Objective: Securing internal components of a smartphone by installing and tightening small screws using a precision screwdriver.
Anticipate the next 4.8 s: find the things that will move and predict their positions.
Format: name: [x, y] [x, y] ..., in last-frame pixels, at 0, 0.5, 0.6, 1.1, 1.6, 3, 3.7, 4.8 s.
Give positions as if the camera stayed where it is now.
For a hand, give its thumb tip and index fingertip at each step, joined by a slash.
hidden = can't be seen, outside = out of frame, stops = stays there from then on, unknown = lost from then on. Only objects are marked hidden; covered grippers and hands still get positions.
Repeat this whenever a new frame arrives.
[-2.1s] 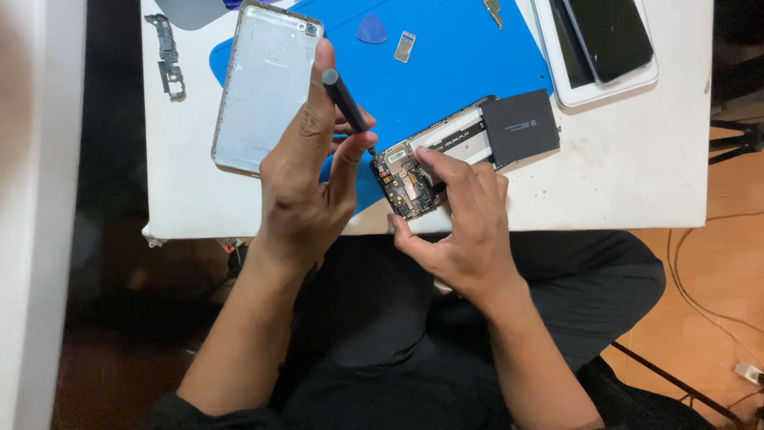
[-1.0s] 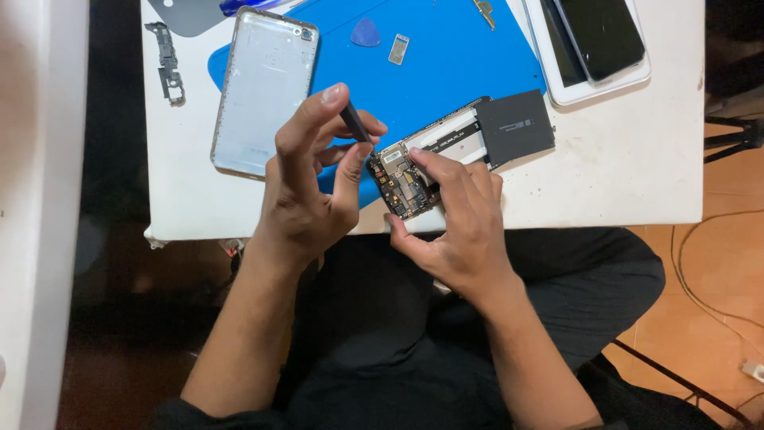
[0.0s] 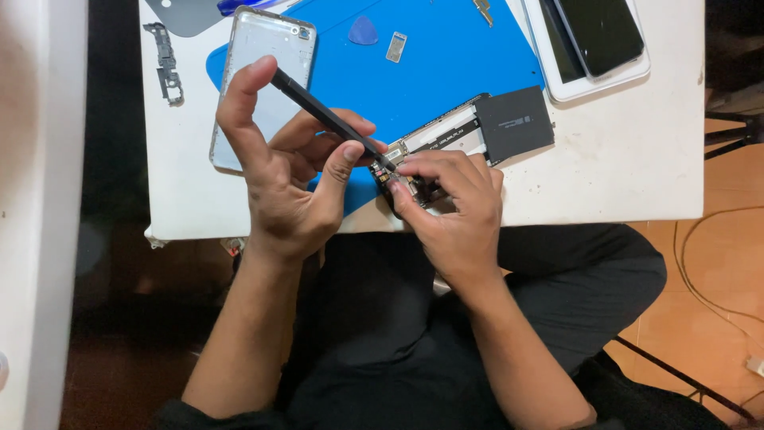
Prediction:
black precision screwdriver: [333, 121] [337, 124] [340, 125] [347, 129] [368, 151] [358, 148] [362, 150] [336, 130]
left hand: [362, 146]/[281, 73] [365, 151]/[287, 76] [369, 152]/[291, 75] [375, 158]/[307, 86] [377, 172]/[345, 131] [384, 169]/[329, 130] [379, 170]/[333, 128] [359, 149]/[311, 113]

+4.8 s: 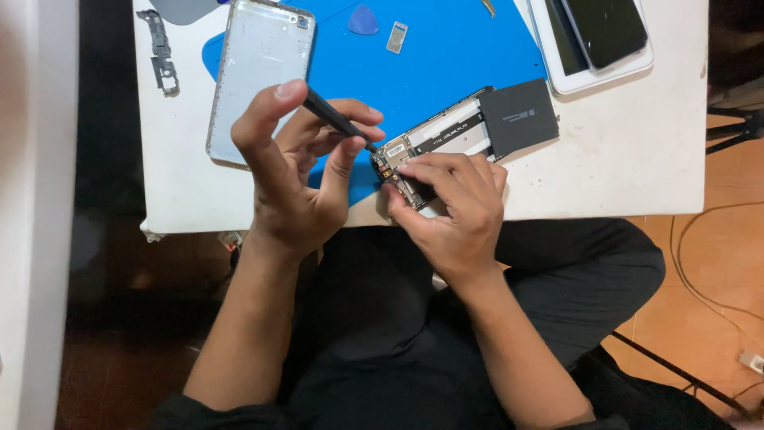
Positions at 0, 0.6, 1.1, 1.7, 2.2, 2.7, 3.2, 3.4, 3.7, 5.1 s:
black precision screwdriver: [337, 119] [350, 123] [352, 122] [359, 129] [345, 134] [359, 137] [361, 133] [368, 137] [361, 133] [361, 135]
left hand: [360, 140]/[311, 100] [367, 143]/[335, 104] [368, 143]/[337, 105] [373, 148]/[341, 114] [368, 146]/[330, 118] [370, 148]/[347, 124] [368, 148]/[342, 122] [380, 149]/[349, 129] [371, 143]/[344, 122] [374, 147]/[351, 124]

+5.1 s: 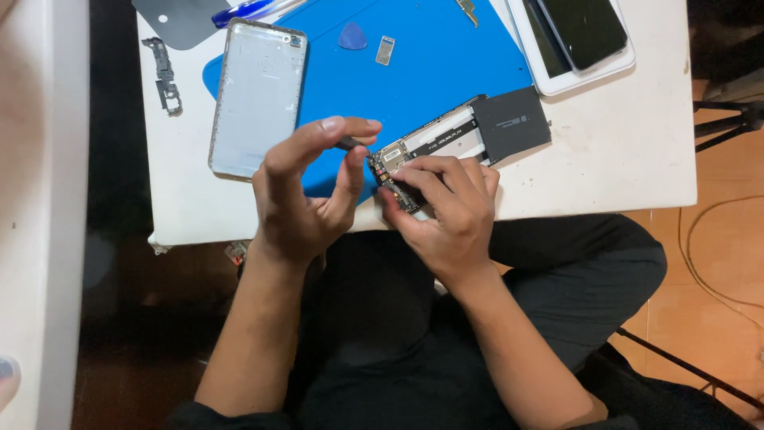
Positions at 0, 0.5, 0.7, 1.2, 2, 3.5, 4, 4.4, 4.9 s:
black precision screwdriver: [350, 142] [360, 142] [367, 134] [367, 138] [352, 129] [364, 134] [365, 127] stops
left hand: [364, 153]/[338, 132] [380, 152]/[349, 128] [382, 138]/[371, 114] [370, 144]/[364, 128] [368, 141]/[343, 116] [382, 133]/[362, 117] [386, 136]/[361, 107] [383, 134]/[355, 114] [379, 134]/[354, 110]
right hand: [381, 183]/[393, 174] [383, 184]/[396, 175] [382, 184]/[395, 175] [378, 189]/[398, 173] [379, 186]/[397, 175] [378, 192]/[413, 162] [380, 193]/[419, 157] stops

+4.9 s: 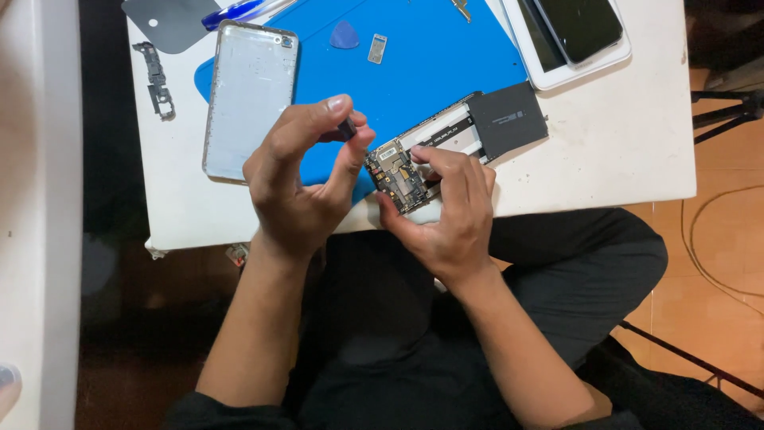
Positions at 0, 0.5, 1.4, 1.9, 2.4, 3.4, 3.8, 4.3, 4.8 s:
black precision screwdriver: [347, 128] [343, 131] [351, 117] [352, 118] [348, 120] [351, 125] [365, 122] [349, 130] [350, 118]
left hand: [368, 133]/[340, 110] [368, 132]/[329, 110] [369, 135]/[341, 94] [372, 133]/[345, 97] [372, 131]/[341, 96] [372, 140]/[343, 103] [380, 139]/[363, 99] [369, 137]/[343, 107] [370, 134]/[339, 90]

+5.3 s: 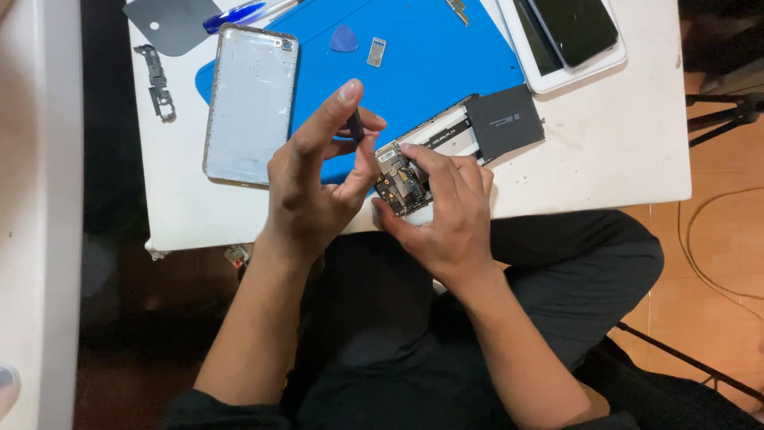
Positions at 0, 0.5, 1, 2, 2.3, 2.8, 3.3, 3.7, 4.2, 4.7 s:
black precision screwdriver: [356, 125] [300, 106] [335, 94] [335, 82] [349, 82] [357, 62] outside [329, 45] outside [329, 53]
opened smartphone with black battery: [452, 147] [450, 148] [453, 142] [446, 134] [440, 134] [441, 127] [448, 135] [451, 136] stops
left hand: [375, 140]/[350, 98] [328, 120]/[322, 96] [346, 119]/[361, 89] [392, 163]/[377, 80] [379, 181]/[375, 98] [376, 167]/[383, 81] [317, 30]/outside [348, 57]/[348, 28] outside [370, 51]/[363, 46]
right hand: [373, 198]/[404, 148] [396, 223]/[400, 141] [385, 201]/[403, 156] [462, 179]/[480, 123] [469, 173]/[472, 101] [461, 174]/[475, 92] [464, 182]/[479, 97] [466, 178]/[477, 102] [468, 177]/[478, 107] [480, 152]/[484, 107]

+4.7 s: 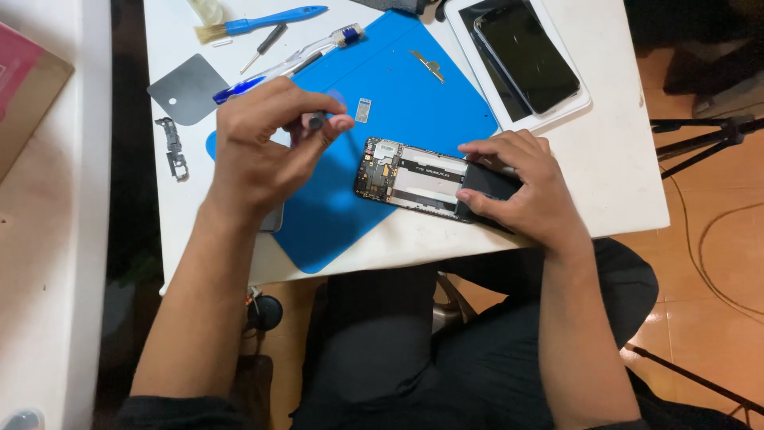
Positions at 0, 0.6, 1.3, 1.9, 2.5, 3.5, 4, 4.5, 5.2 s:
black precision screwdriver: [315, 123] [353, 109] [325, 83] [333, 85] [311, 66] [300, 62] [296, 61] [314, 73] [320, 78]
small silver metal shield plate: [363, 110] [363, 110] [363, 110] [363, 110] [363, 110] [363, 110] [363, 110] [388, 85] [389, 83]
left hand: [351, 119]/[344, 116] [353, 115]/[362, 95] [306, 68]/[328, 74] [309, 66]/[331, 78] [288, 49]/[311, 61] [272, 40]/[303, 57] [267, 40]/[296, 61] [286, 43]/[313, 68] [295, 48]/[319, 76]
right hand: [460, 194]/[461, 154] [455, 196]/[463, 150] [473, 171]/[472, 155] [401, 95]/[393, 82] [429, 69]/[419, 66] [364, 109]/[366, 113] [405, 76]/[400, 73] [391, 97]/[389, 94] [403, 89]/[393, 80]

